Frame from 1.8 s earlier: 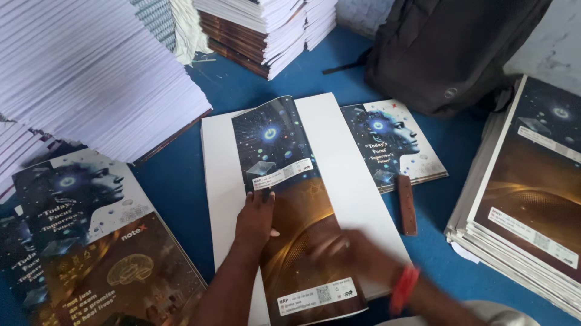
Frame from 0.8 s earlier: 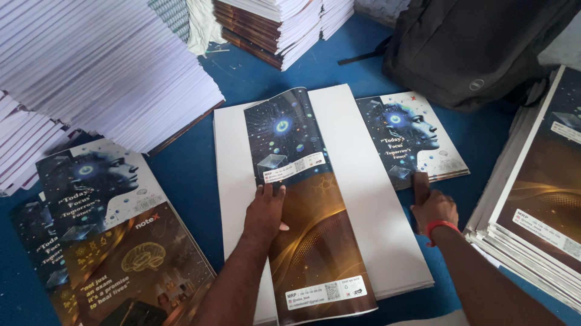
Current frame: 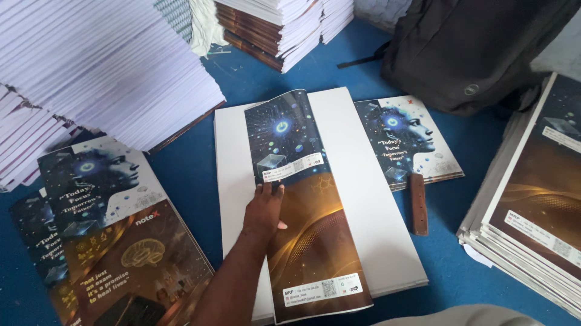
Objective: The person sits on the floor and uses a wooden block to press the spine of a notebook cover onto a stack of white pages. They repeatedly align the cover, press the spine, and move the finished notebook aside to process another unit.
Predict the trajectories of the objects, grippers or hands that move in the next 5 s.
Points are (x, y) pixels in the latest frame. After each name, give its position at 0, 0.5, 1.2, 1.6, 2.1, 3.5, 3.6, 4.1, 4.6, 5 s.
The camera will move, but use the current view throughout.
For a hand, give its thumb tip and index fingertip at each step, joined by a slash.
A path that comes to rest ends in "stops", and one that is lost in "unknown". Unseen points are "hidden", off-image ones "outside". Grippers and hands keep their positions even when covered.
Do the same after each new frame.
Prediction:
right hand: (327, 224)/(320, 201) (304, 231)/(297, 203) (311, 229)/(303, 192) (310, 224)/(304, 182) (318, 223)/(321, 173) stops

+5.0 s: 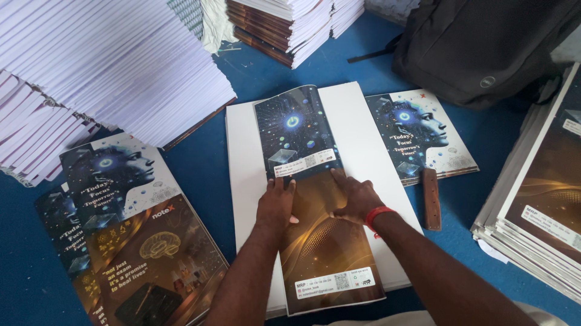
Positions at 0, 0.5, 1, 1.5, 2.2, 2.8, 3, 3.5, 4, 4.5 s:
brown wooden block: (431, 199) (431, 199) (436, 196) (350, 162) (331, 167) (343, 183) (346, 193) (351, 213) (351, 216) (359, 240)
right hand: (331, 217)/(334, 168) (332, 217)/(335, 168) (423, 191)/(431, 182) (356, 169)/(347, 161) (333, 182)/(325, 168) (342, 189)/(338, 188) (345, 195)/(341, 194) (354, 213)/(348, 211) (351, 218)/(345, 217) (359, 246)/(357, 237)

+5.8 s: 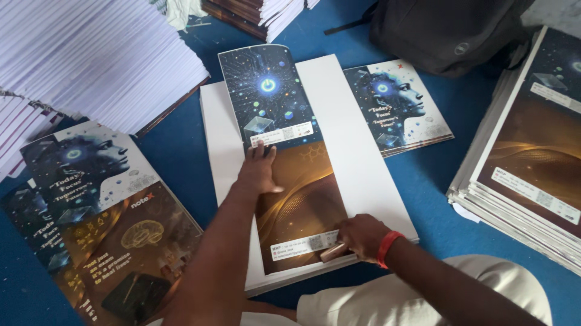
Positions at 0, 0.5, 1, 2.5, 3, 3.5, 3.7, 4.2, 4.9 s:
printed blue and brown notebook cover sheet: (285, 158) (282, 167) (280, 174) (277, 173) (280, 169) stops
brown wooden block: (346, 245) (340, 245) (328, 185) (315, 136) (312, 123) (310, 116) (310, 114) (309, 106) (307, 97)
left hand: (281, 187)/(273, 147) (286, 183)/(270, 158) (286, 189)/(277, 164) stops
right hand: (355, 248)/(344, 244) (353, 248)/(335, 239) (329, 191)/(324, 185) (315, 142)/(312, 138) (312, 131)/(308, 127) (310, 124)/(307, 117) (310, 123)/(307, 116) (308, 115)/(317, 108) (306, 105)/(319, 99)

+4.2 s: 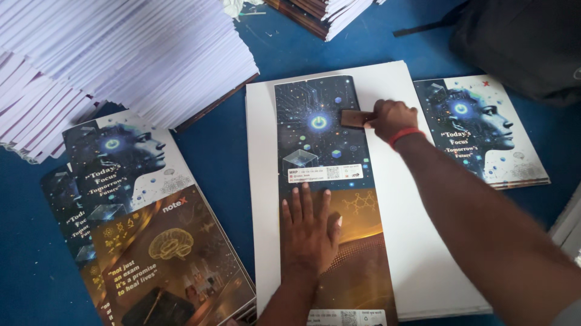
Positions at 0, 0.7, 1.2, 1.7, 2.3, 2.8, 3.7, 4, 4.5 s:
printed blue and brown notebook cover sheet: (329, 197) (330, 196) (329, 196) (327, 194) (327, 196) (338, 204) (384, 179) (381, 191) (350, 198)
brown wooden block: (370, 119) (370, 105) (370, 93) (377, 94) (409, 144) (481, 204) (507, 234) stops
left hand: (337, 219)/(324, 190) (338, 217)/(324, 188) (337, 218)/(323, 189) (336, 218)/(322, 188) (336, 214)/(322, 184) (396, 242)/(364, 211) (389, 191)/(391, 174) (370, 196)/(372, 173) (341, 191)/(342, 169)
right hand: (366, 124)/(377, 117) (364, 111)/(381, 104) (362, 99)/(385, 94) (367, 94)/(388, 97) (399, 143)/(422, 151) (485, 201)/(498, 195) (403, 219)/(403, 218) (394, 223)/(397, 211) (391, 233)/(393, 222)

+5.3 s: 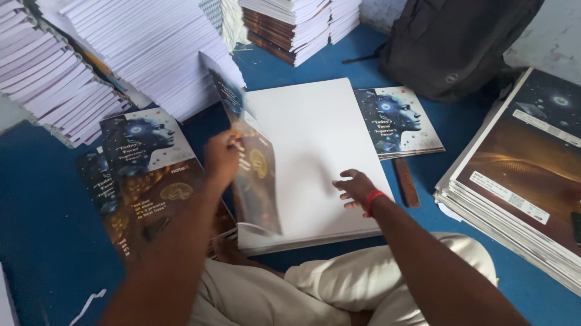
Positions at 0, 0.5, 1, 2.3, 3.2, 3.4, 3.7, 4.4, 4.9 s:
printed blue and brown notebook cover sheet: (245, 152) (197, 169) (172, 180) (133, 203) (143, 186) (159, 184) (158, 185) (157, 180) (157, 180)
left hand: (233, 144)/(239, 135) (170, 172)/(164, 169) (137, 203)/(130, 196) (100, 248)/(98, 248) (129, 225)/(117, 226) (128, 225)/(115, 224) (140, 219)/(126, 201) (268, 166)/(264, 134) (274, 198)/(256, 174)
right hand: (334, 184)/(342, 177) (330, 182)/(337, 172) (335, 182)/(342, 171) (332, 181)/(341, 164) (336, 205)/(337, 173) (334, 205)/(336, 173) (332, 204)/(334, 173) (332, 204)/(333, 172) (331, 191)/(338, 166)

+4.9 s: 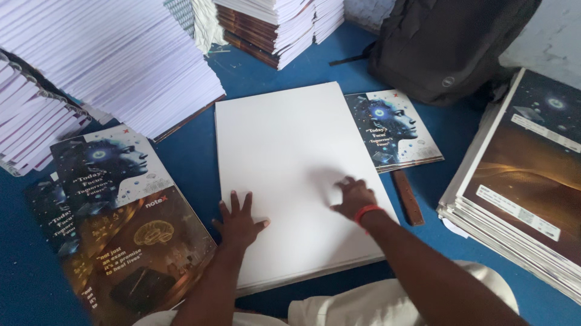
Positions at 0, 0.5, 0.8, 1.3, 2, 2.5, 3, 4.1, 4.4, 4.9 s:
printed cover sheet with white reverse: (300, 177) (300, 177) (300, 177) (316, 172) (305, 180) (289, 179) stops
left hand: (269, 221)/(248, 193) (266, 216)/(233, 192) (265, 214)/(232, 191) (252, 201)/(236, 191) (253, 192)/(243, 190) (255, 197)/(255, 194) (258, 198)/(252, 202) stops
right hand: (332, 210)/(338, 181) (348, 188)/(380, 168) (348, 187)/(381, 164) (381, 163)/(396, 150) (314, 157)/(309, 144) (268, 196)/(278, 151) (267, 196)/(281, 154) (268, 200)/(279, 160) (268, 201)/(280, 159) (286, 217)/(280, 165)

